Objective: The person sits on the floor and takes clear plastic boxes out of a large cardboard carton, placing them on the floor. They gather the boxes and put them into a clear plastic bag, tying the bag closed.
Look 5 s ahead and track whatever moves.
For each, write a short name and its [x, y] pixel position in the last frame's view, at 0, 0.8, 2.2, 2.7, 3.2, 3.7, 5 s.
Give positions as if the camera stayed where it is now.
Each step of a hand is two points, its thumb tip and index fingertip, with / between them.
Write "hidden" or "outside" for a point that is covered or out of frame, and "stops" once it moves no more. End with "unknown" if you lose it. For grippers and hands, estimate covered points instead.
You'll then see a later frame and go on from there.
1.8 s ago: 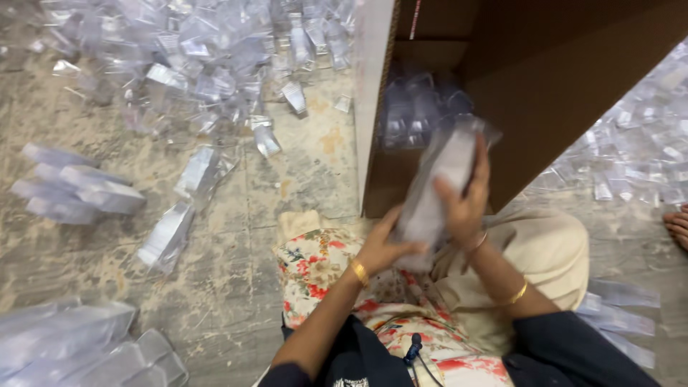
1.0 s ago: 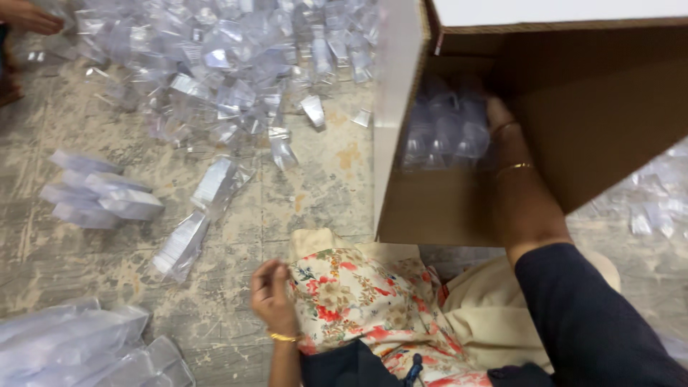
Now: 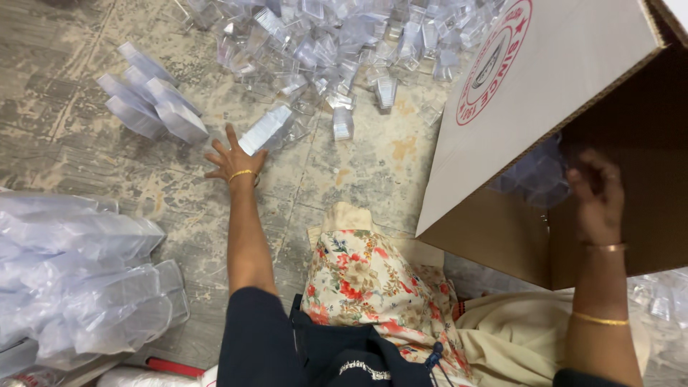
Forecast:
bagged stack of clear plastic boxes: [258, 138] [313, 196] hidden hidden hidden hidden hidden
bagged stack of clear plastic boxes: hidden hidden hidden hidden [129, 291] [164, 293] [480, 154]
left hand: [268, 150]/[224, 121] [321, 218]/[283, 196] [392, 275]/[392, 268] [280, 242]/[271, 235] [135, 286]/[78, 302] [204, 276]/[166, 291] [372, 243]/[351, 219]
right hand: [571, 175]/[585, 159] [573, 234]/[584, 221] outside outside outside outside/[424, 381] [490, 146]/[498, 123]

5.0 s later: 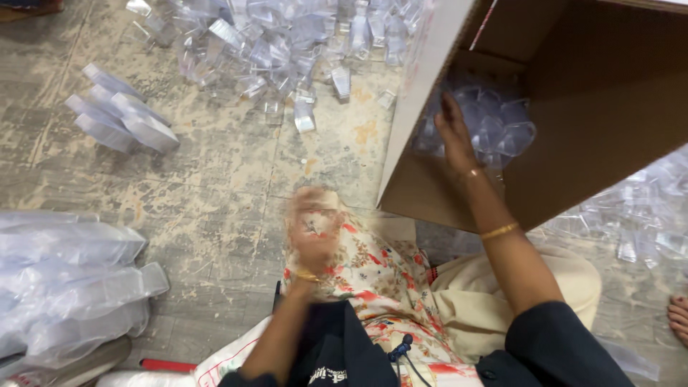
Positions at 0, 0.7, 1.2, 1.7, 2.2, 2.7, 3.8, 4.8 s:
bagged stack of clear plastic boxes: [102, 292] [117, 273] [194, 263] [322, 234] [466, 102] [449, 101] hidden hidden
bagged stack of clear plastic boxes: hidden hidden hidden hidden hidden hidden [218, 261] [476, 103]
left hand: [337, 218]/[313, 198] [144, 254]/[88, 269] [230, 249]/[188, 257] [312, 231]/[300, 205] [460, 142]/[435, 123] [137, 241]/[75, 262] [242, 251]/[224, 249] [431, 204]/[421, 170]
right hand: [438, 114]/[445, 93] [465, 172]/[471, 149] [481, 177]/[484, 164] [372, 264]/[399, 217] [481, 81]/[475, 83] [470, 49]/[454, 61] [441, 185]/[445, 168] [502, 71]/[498, 69]

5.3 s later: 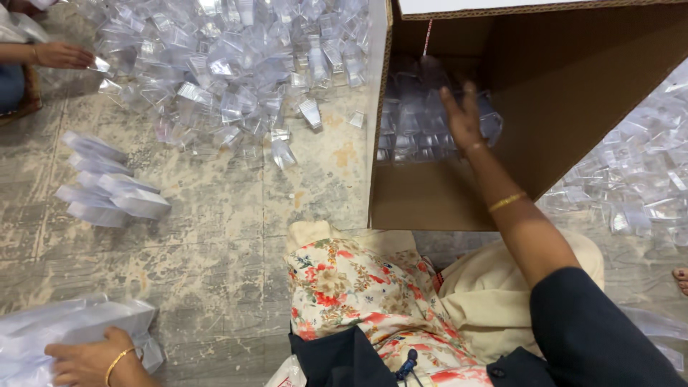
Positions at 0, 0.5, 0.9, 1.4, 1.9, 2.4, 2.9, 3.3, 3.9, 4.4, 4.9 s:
bagged stack of clear plastic boxes: [91, 328] [90, 324] [198, 295] [275, 260] [467, 120] [467, 102] hidden hidden hidden hidden hidden
bagged stack of clear plastic boxes: hidden hidden hidden hidden hidden hidden hidden [73, 323] [80, 318] [185, 292] [211, 283]
left hand: [108, 337]/[47, 353] [91, 302]/[13, 365] [211, 289]/[182, 283] [289, 252]/[279, 238] [455, 152]/[441, 139] [326, 239]/[321, 228] [115, 297]/[37, 330] [92, 326]/[33, 344] [106, 294]/[57, 330] [215, 272]/[192, 282] [240, 264]/[219, 263]
right hand: [444, 87]/[466, 79] [495, 141]/[504, 124] [526, 151]/[533, 141] [426, 235]/[440, 192] [488, 94]/[489, 81] [475, 43]/[465, 54] [470, 41]/[475, 39] [474, 88]/[470, 76] [507, 126]/[500, 113] [524, 145]/[519, 133] [604, 191]/[614, 185]

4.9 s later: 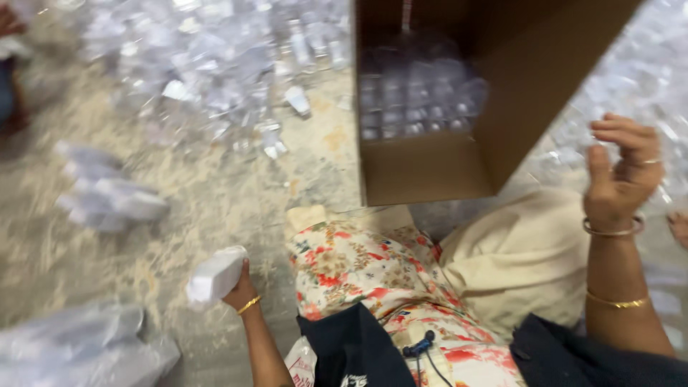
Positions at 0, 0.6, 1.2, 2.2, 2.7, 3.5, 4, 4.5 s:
bagged stack of clear plastic boxes: [217, 275] [476, 75] [486, 80] hidden hidden hidden hidden hidden
bagged stack of clear plastic boxes: hidden hidden hidden [123, 372] [166, 329] [444, 208] [507, 177] [539, 173]
bagged stack of clear plastic boxes: hidden hidden hidden hidden hidden [61, 339] [84, 323] [162, 321]
left hand: [244, 256]/[224, 257] [451, 111]/[427, 96] [320, 211]/[312, 199] [116, 350]/outside [190, 308]/[153, 340] [256, 234]/[208, 228] [88, 301]/[23, 324] [193, 300]/[165, 304]
right hand: [592, 140]/[601, 134] [515, 205]/[520, 192] [530, 214]/[529, 194] [443, 259]/[428, 238] [402, 257]/[388, 240] [420, 237]/[412, 202] [503, 198]/[503, 181] [491, 203]/[500, 190]

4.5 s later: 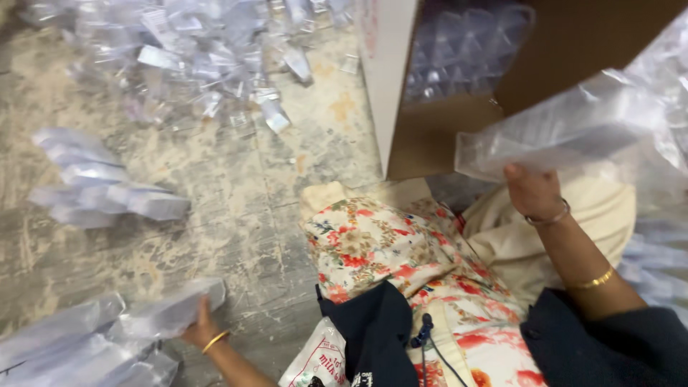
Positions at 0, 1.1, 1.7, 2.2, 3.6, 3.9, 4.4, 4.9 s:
bagged stack of clear plastic boxes: [564, 134] [407, 19] hidden hidden hidden hidden hidden hidden
bagged stack of clear plastic boxes: [172, 312] [383, 20] hidden hidden hidden hidden hidden hidden
bagged stack of clear plastic boxes: hidden hidden hidden [128, 369] [368, 199] [369, 206] [330, 274] [461, 163]
bagged stack of clear plastic boxes: hidden hidden hidden [89, 360] [81, 353] [141, 323] [259, 271] [403, 175]
left hand: [200, 287]/[170, 294] [410, 78]/[376, 60] [136, 348]/outside [124, 349]/outside [81, 331]/[21, 377] [155, 303]/[115, 321] [276, 259]/[248, 256] [414, 224]/[394, 187]
right hand: [510, 168]/[521, 154] outside/[426, 15] [452, 104]/[444, 92] [480, 98]/[475, 92] [368, 230]/[357, 210] [369, 236]/[352, 205] [348, 265]/[330, 235] [439, 204]/[429, 193]

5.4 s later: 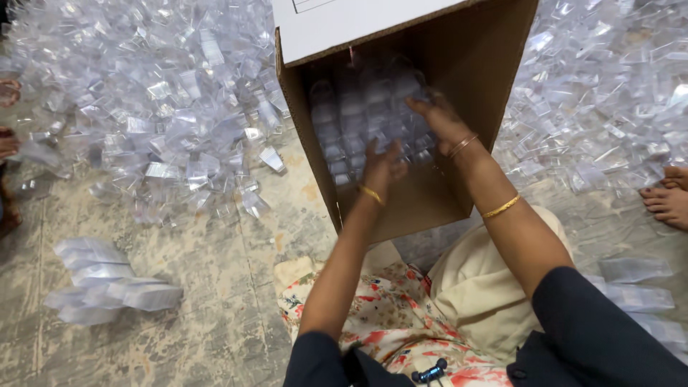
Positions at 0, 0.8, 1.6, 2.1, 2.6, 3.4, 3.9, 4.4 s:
bagged stack of clear plastic boxes: hidden hidden hidden hidden hidden [256, 341] [424, 98] [420, 104]
left hand: [398, 148]/[378, 141] [328, 283]/[325, 275] unknown
right hand: [408, 92]/[420, 84] [375, 33]/[382, 20] [380, 73]/[382, 53] [424, 151]/[418, 129] [422, 171]/[416, 147] [425, 208]/[416, 186] [478, 226]/[470, 202] [477, 221]/[467, 203]

